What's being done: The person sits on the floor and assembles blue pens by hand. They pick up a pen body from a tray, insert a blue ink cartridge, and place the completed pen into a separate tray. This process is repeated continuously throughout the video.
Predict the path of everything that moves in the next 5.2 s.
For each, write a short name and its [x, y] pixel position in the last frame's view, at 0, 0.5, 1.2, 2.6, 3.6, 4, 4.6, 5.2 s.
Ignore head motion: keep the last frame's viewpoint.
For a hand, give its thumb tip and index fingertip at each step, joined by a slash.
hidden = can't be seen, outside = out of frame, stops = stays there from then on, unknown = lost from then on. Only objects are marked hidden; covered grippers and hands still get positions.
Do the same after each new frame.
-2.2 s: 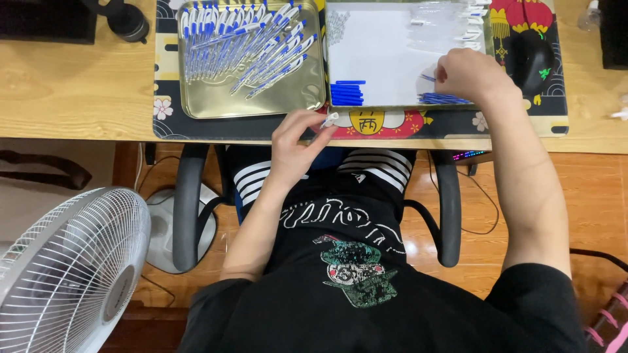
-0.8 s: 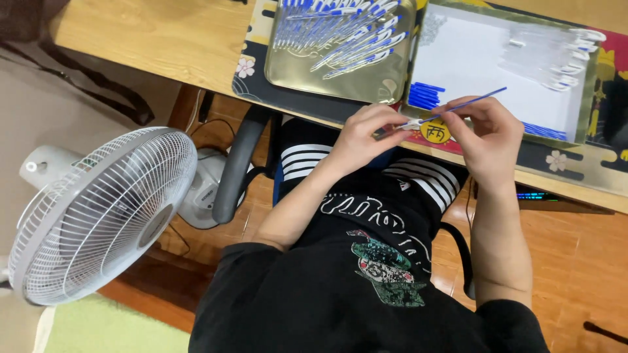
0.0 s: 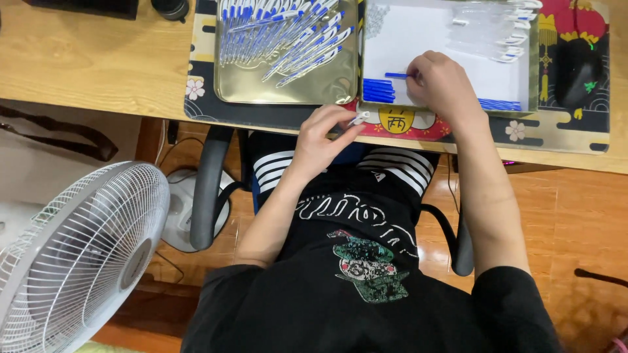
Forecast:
clear pen barrel with white clip: [355, 120] [364, 127] [363, 129] [362, 126] [379, 127] [378, 118] [376, 114] [382, 130]
short blue plunger tube: [398, 76] [435, 97] [463, 102] [394, 123] [417, 128] [415, 123] [412, 116] hidden
left hand: [361, 128]/[358, 119] [369, 133]/[369, 123] [371, 133]/[370, 123] [365, 130]/[366, 121] [359, 132]/[361, 121] [355, 114]/[357, 104] [352, 115]/[351, 105] [366, 124]/[365, 116]
right hand: [415, 78]/[412, 74] [454, 103]/[440, 94] [459, 106]/[464, 101] [408, 125]/[403, 117] [411, 133]/[412, 123] [426, 132]/[425, 110] [420, 136]/[428, 108] [394, 143]/[404, 129]

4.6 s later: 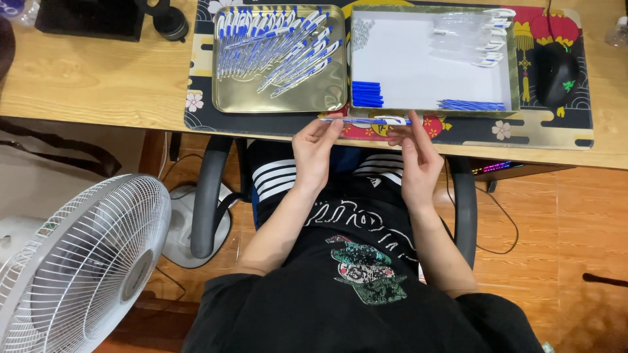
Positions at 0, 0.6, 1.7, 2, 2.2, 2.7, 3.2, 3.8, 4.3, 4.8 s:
clear pen barrel with white clip: [365, 121] [370, 136] [376, 144] [370, 141] [366, 143] [363, 134] [268, 60] [300, 35] stops
clear pen barrel with white clip: hidden hidden hidden hidden hidden hidden hidden [459, 55] [341, 87] [313, 89]
left hand: [343, 122]/[341, 113] [356, 131]/[355, 123] [364, 137]/[363, 133] [352, 134]/[351, 129] [357, 139]/[354, 136] [342, 128]/[341, 122] [263, 62]/[260, 55] [274, 87]/[271, 68] [336, 110]/[338, 92] [309, 102]/[305, 97]
right hand: [407, 140]/[413, 113] [385, 148]/[392, 134] [393, 146]/[399, 140] [394, 148]/[398, 138] [422, 127]/[413, 111] [371, 142]/[375, 131] [405, 131]/[398, 128] [456, 59]/[450, 56] [361, 82]/[353, 47] [383, 46]/[369, 30]

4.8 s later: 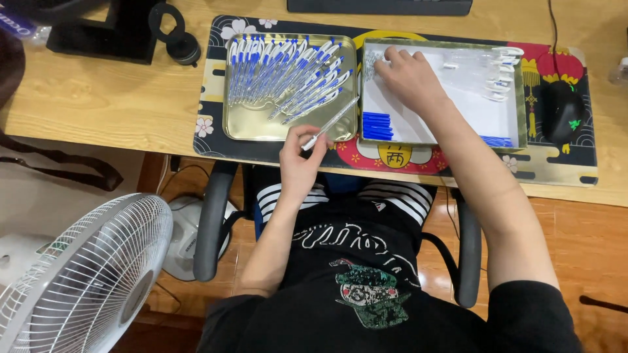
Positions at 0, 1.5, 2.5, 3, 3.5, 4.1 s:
clear pen barrel with white clip: [329, 125] [354, 163] [366, 168] [366, 168] [356, 168] [357, 160]
thin blue ink refill: hidden hidden hidden hidden [471, 133] [487, 114]
small metal spring: [377, 65] [373, 145] [373, 158] hidden hidden hidden
left hand: [325, 138]/[321, 132] [363, 166]/[371, 150] [371, 175]/[373, 151] [370, 176]/[374, 152] [363, 168]/[358, 137] [364, 169]/[359, 144]
right hand: [395, 77]/[382, 62] [385, 149]/[380, 142] [380, 163]/[374, 156] [468, 127]/[469, 132] [469, 135]/[471, 139] [504, 85]/[498, 83]

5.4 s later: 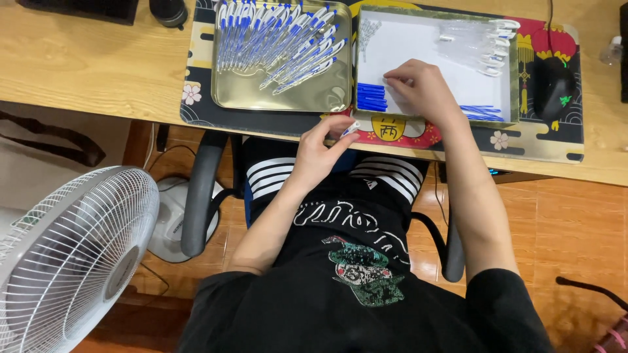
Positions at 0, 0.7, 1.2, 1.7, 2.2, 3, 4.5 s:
clear pen barrel with white clip: [347, 130] [350, 132] [351, 135] [347, 135] [348, 137] [346, 136] [381, 147]
short blue plunger tube: hidden [372, 83] [387, 114] [384, 126] [376, 133] [378, 136] hidden
left hand: [356, 137]/[354, 122] [359, 136]/[360, 129] [359, 137]/[362, 126] [358, 136]/[362, 126] [357, 137]/[363, 128] [368, 140]/[371, 125] [363, 141]/[365, 134]
right hand: [389, 81]/[383, 78] [378, 86]/[376, 85] [393, 124]/[385, 107] [377, 128]/[383, 116] [368, 138]/[370, 128] [379, 149]/[373, 140] [395, 156]/[398, 146]

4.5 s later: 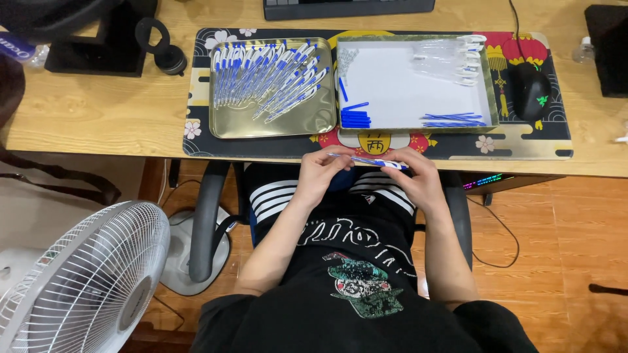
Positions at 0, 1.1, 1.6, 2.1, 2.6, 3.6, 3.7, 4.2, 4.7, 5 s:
clear pen barrel with white clip: [368, 161] [365, 158] [326, 126] [290, 65] [290, 65] [290, 65] [290, 65] [290, 65] hidden hidden
clear pen barrel with white clip: hidden hidden hidden hidden [449, 80] [308, 126] [308, 124] [319, 135] [337, 148] [341, 144]
small metal spring: hidden hidden hidden hidden hidden hidden hidden [378, 90] [401, 101] [368, 118]
left hand: [351, 157]/[352, 151] [349, 154]/[351, 148] [304, 130]/[309, 124] [273, 97]/[259, 80] [303, 131]/[303, 118] [297, 130]/[298, 125] [296, 129]/[299, 125] [312, 136]/[312, 127] [339, 149]/[337, 139] [344, 152]/[341, 141]
right hand: [382, 168]/[382, 158] [376, 164]/[380, 153] [381, 160]/[389, 137] [408, 138]/[403, 136] [439, 86]/[436, 79] [362, 85]/[353, 80] [362, 83]/[355, 76] [374, 86]/[375, 86] [409, 107]/[401, 104] [374, 118]/[372, 109]

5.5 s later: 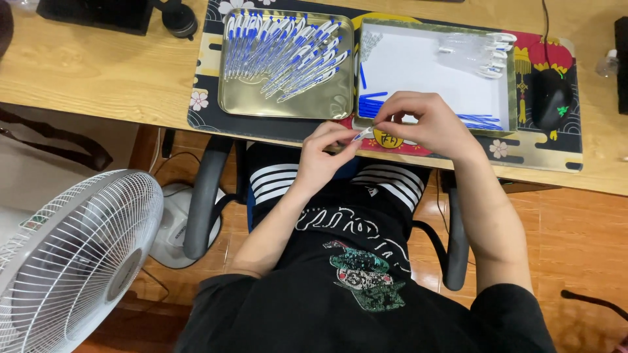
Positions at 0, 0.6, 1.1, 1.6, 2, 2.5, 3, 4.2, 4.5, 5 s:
clear pen barrel with white clip: [359, 136] [354, 132] [358, 123] [358, 125] [358, 127] [357, 130] [363, 129] [350, 119] [356, 127] [352, 124]
thin blue ink refill: hidden [459, 116] [456, 111] [471, 85] [476, 81] [466, 91] [434, 98] hidden hidden hidden
left hand: [360, 145]/[360, 133] [354, 140]/[360, 123] [354, 139]/[357, 121] [355, 141]/[357, 123] [357, 141]/[359, 124] [357, 142]/[359, 125] [359, 142]/[361, 127] [347, 135]/[350, 121] stops
right hand: [379, 128]/[374, 120] [465, 114]/[460, 113] [462, 114]/[461, 118] [470, 81]/[461, 73] [463, 87]/[454, 84] [451, 98]/[447, 92] [419, 103]/[419, 96] [475, 61]/[474, 55] [542, 102]/[559, 85] [543, 105]/[557, 84]

